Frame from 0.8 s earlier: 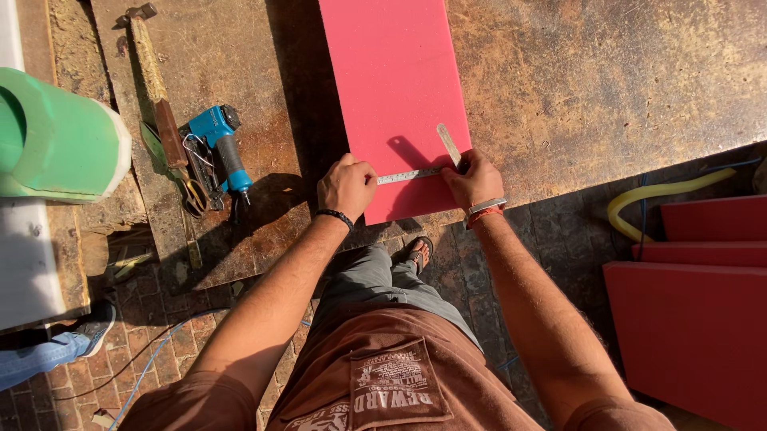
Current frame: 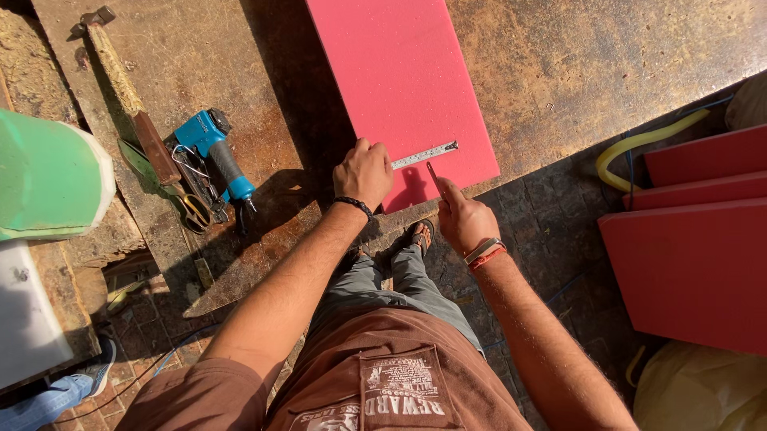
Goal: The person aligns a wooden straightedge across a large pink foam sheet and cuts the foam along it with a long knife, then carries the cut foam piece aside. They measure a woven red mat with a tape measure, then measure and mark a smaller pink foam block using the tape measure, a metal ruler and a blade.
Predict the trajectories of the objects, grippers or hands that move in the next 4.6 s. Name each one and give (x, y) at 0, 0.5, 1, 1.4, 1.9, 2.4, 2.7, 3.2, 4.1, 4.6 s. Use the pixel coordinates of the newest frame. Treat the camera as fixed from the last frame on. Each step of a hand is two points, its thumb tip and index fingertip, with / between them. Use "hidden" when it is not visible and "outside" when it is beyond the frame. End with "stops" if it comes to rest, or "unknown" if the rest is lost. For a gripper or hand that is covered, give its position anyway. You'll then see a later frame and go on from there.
tape measure: (417, 157) (418, 158) (418, 157) (418, 156) (419, 159) (415, 176) (389, 184) (393, 182) stops
long flat metal blade: (455, 215) (458, 204) (453, 203) (452, 203) (454, 215) (487, 211) (459, 206) (463, 199) (445, 263) (440, 260)
left hand: (385, 164)/(380, 163) (389, 162)/(382, 161) (388, 163)/(382, 162) (388, 163)/(382, 163) (386, 164)/(382, 165) (378, 180)/(377, 183) (355, 188)/(358, 193) (360, 184)/(362, 188) (369, 186)/(369, 185) (370, 185)/(370, 184)
right hand: (443, 201)/(442, 177) (449, 197)/(446, 171) (445, 197)/(442, 168) (444, 202)/(444, 173) (444, 202)/(442, 174) (464, 169)/(472, 163) (433, 171)/(435, 171) (437, 166)/(444, 166) (425, 222)/(428, 197) (419, 220)/(418, 192)

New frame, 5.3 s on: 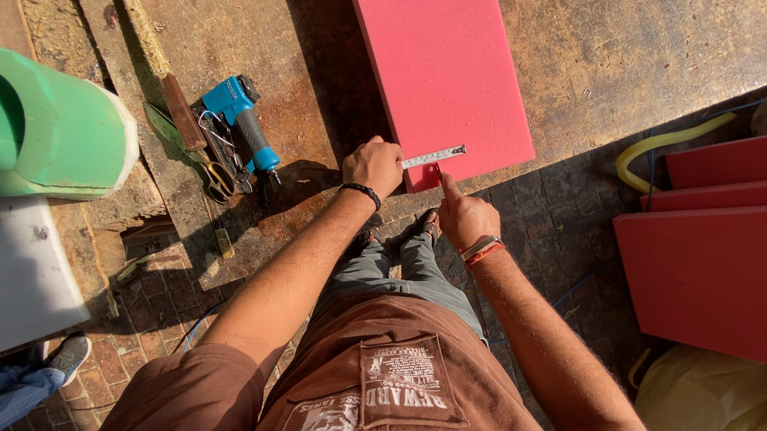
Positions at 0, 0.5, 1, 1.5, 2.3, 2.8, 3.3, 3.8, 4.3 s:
tape measure: (427, 158) (427, 157) (421, 172) (402, 181) (407, 178) (403, 175) (378, 84) outside outside
long flat metal blade: (460, 230) (461, 230) (493, 206) (463, 175) (458, 167) (451, 159) (492, 143) (469, 78) (465, 79)
left hand: (397, 162)/(396, 163) (397, 160)/(397, 162) (388, 178)/(390, 179) (370, 187)/(375, 188) (384, 180)/(388, 182) (381, 178)/(386, 180) (360, 89)/(361, 88) outside outside
right hand: (444, 201)/(445, 173) (443, 206)/(444, 175) (473, 165)/(481, 158) (442, 170)/(452, 164) (437, 170)/(450, 167) (429, 168)/(440, 167) (453, 87)/(464, 101) (452, 39)/(456, 33) (450, 38)/(454, 32)

